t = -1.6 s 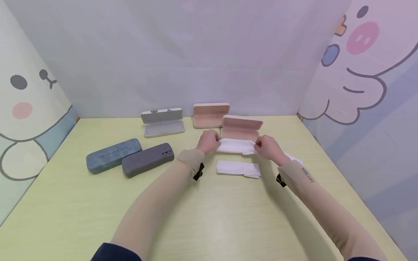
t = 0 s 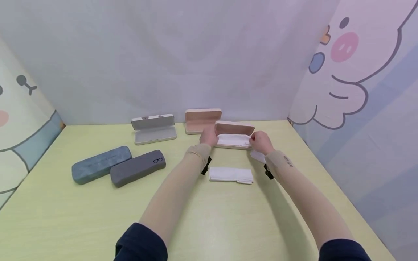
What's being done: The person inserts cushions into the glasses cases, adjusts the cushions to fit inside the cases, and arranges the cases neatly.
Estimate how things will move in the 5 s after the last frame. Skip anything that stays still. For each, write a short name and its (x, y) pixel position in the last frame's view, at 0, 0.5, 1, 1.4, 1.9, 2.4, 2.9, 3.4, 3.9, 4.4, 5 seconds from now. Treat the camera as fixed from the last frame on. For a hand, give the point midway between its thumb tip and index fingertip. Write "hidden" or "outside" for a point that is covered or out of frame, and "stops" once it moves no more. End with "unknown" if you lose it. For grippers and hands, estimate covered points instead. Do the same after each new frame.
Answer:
left hand: (216, 136) (216, 138) (218, 136) (220, 129) (220, 124) (219, 124) (220, 128) (220, 131) (218, 138) stops
right hand: (253, 142) (251, 143) (255, 139) (256, 134) (253, 126) (252, 127) (252, 131) (250, 138) (251, 141) (250, 145) (252, 146)

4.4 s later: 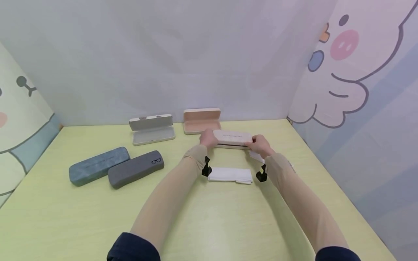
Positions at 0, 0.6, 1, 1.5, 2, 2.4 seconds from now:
pink glasses case: (233, 139) (232, 139) (236, 136) (248, 137) (259, 139) (258, 139)
left hand: (215, 138) (214, 139) (219, 134) (232, 137) (241, 137) (240, 138)
right hand: (248, 145) (249, 146) (254, 141) (266, 144) (275, 146) (275, 144)

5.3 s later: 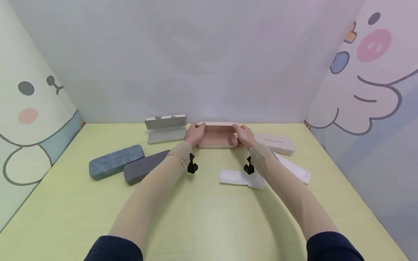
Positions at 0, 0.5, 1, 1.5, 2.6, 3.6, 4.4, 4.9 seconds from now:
folded white cloth cushion: (242, 178) (242, 178) (242, 178) (242, 178) (242, 178) (235, 156) (217, 137) (218, 140)
left hand: (202, 125) (198, 122) (205, 110) (225, 143) (222, 177) (214, 155) (199, 135) (199, 138)
right hand: (235, 127) (240, 125) (254, 114) (257, 141) (263, 183) (256, 156) (236, 135) (235, 138)

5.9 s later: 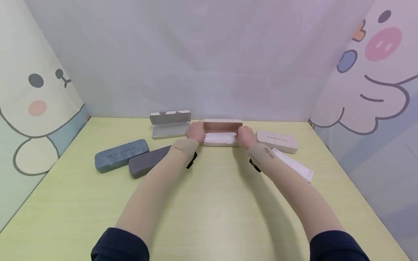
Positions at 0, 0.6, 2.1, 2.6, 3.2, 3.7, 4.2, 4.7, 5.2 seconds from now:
pink glasses case: (221, 133) (221, 133) (221, 136) (221, 137) (221, 138) (221, 138) (225, 143) (231, 154) (232, 163)
left hand: (201, 130) (202, 125) (205, 128) (204, 132) (204, 136) (203, 140) (207, 147) (213, 159) (214, 169)
right hand: (239, 136) (240, 133) (237, 131) (238, 135) (238, 139) (237, 143) (241, 152) (248, 161) (251, 169)

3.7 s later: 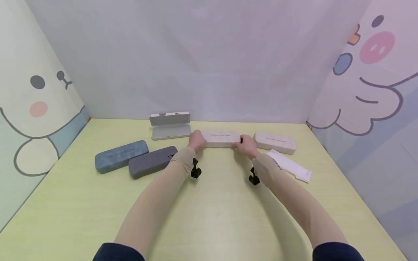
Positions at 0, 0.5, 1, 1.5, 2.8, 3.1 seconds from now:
pink glasses case: (220, 138) (224, 144) (230, 155) (231, 163) stops
left hand: (202, 141) (206, 148) (212, 160) (213, 169) (164, 110) (152, 108)
right hand: (236, 144) (240, 152) (247, 162) (249, 170) (228, 107) (212, 107)

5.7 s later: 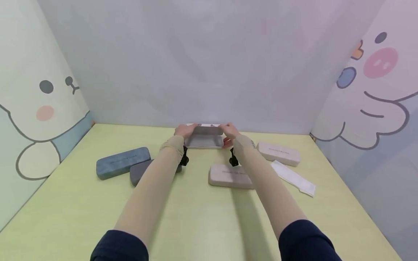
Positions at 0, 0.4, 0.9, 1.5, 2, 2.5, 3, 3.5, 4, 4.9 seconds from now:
white patterned glasses case with grey lining: (204, 136) (212, 137) (219, 139) stops
folded white cloth cushion: (293, 178) (293, 178) (293, 178) (293, 178) (293, 178) (293, 178) (293, 178) (293, 178) (301, 176) (303, 172)
left hand: (191, 126) (198, 127) (206, 128) (205, 125) (213, 110) (244, 114) (277, 136) (283, 160) (279, 163) (278, 157)
right hand: (221, 128) (229, 130) (236, 132) (242, 129) (256, 121) (283, 132) (309, 156) (316, 178) (315, 189) (316, 185)

